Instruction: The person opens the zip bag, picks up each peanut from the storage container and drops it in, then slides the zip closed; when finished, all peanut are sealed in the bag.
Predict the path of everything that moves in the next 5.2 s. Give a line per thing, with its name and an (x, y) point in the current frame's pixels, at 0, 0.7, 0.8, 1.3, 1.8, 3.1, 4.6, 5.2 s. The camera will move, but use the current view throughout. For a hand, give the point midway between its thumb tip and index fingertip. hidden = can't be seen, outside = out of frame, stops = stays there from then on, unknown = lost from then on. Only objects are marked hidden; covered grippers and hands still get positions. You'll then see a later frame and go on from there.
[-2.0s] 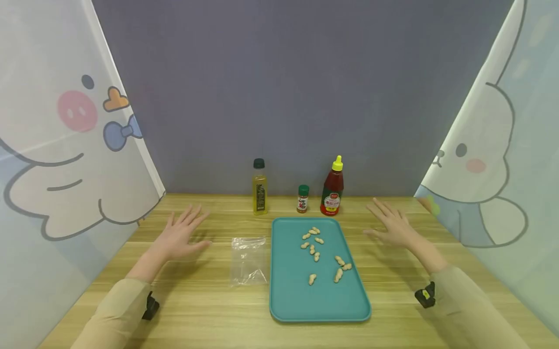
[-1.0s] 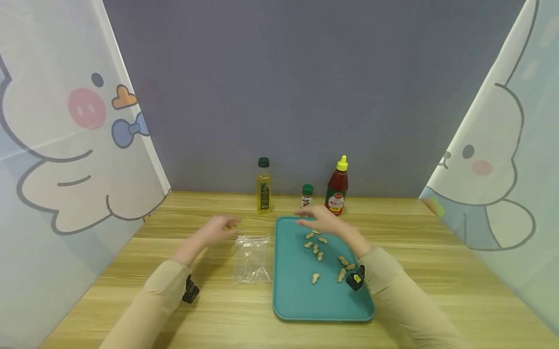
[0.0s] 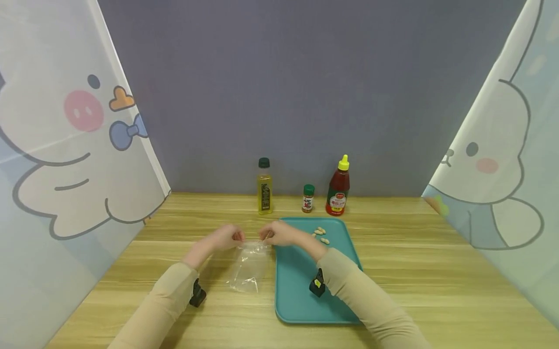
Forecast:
clear plastic zip bag: (250, 266) (244, 256) (244, 256) (243, 253) (244, 250) (245, 243) (254, 232) (255, 234)
left hand: (239, 248) (243, 233) (245, 233) (251, 233) (251, 234) (240, 235) (257, 231) (260, 234)
right hand: (259, 242) (258, 237) (258, 237) (256, 237) (262, 232) (262, 234) (265, 231) (271, 232)

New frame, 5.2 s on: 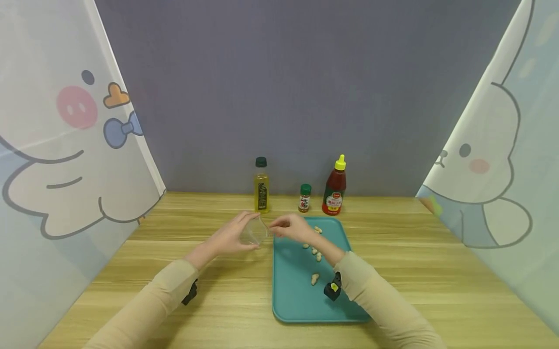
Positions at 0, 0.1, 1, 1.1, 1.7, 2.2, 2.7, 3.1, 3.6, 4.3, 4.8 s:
peanut in shell: hidden hidden (342, 260) (342, 260) (341, 260) (337, 259) (336, 258) (337, 256) (322, 240) (284, 229) (268, 233)
right hand: (268, 231) (272, 231) (323, 244) (328, 247) (338, 263) (336, 262) (339, 266) (339, 264) (324, 248) (283, 234) (267, 239)

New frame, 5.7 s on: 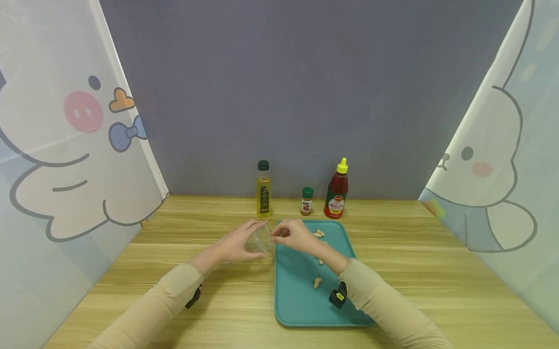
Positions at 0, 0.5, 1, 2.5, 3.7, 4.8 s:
peanut in shell: (352, 271) (352, 271) (352, 271) (352, 274) (321, 248) (274, 239)
right hand: (270, 243) (295, 249) (331, 263) (353, 283) (320, 253) (272, 244)

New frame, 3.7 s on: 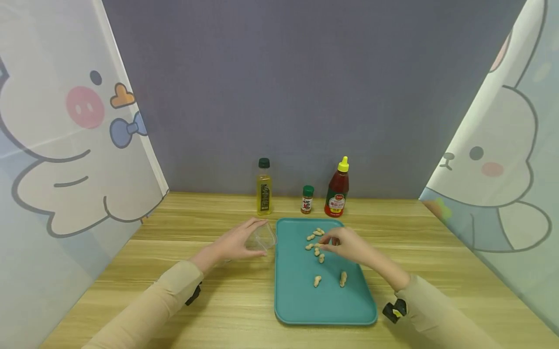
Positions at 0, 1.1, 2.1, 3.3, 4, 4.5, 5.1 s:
peanut in shell: (321, 246) (275, 237) hidden hidden hidden hidden hidden
right hand: (320, 252) (272, 242) (273, 243) (332, 266) (344, 283) (346, 287) (341, 279)

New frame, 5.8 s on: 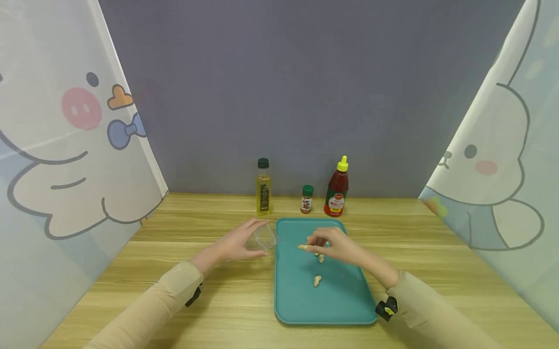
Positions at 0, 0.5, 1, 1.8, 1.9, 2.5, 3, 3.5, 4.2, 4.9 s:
peanut in shell: (304, 247) (281, 239) (270, 245) hidden hidden hidden hidden hidden hidden hidden
peanut in shell: (317, 280) (317, 280) (317, 280) (317, 280) (317, 280) (317, 280) (317, 281) (320, 284) (317, 276) (297, 252)
right hand: (307, 254) (282, 246) (270, 245) (273, 246) (276, 247) (301, 269) (313, 288) (321, 294) (318, 286) (298, 259)

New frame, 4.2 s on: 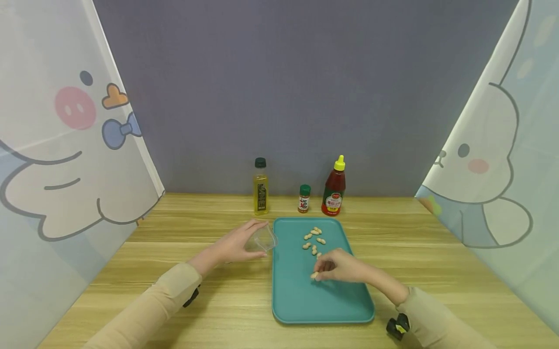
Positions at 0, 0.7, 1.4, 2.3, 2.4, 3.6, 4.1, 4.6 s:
peanut in shell: (314, 275) (295, 251) (272, 238) hidden hidden hidden hidden hidden
right hand: (316, 285) (295, 258) (271, 244) (274, 244) (275, 244) (320, 263) (321, 268) (322, 269)

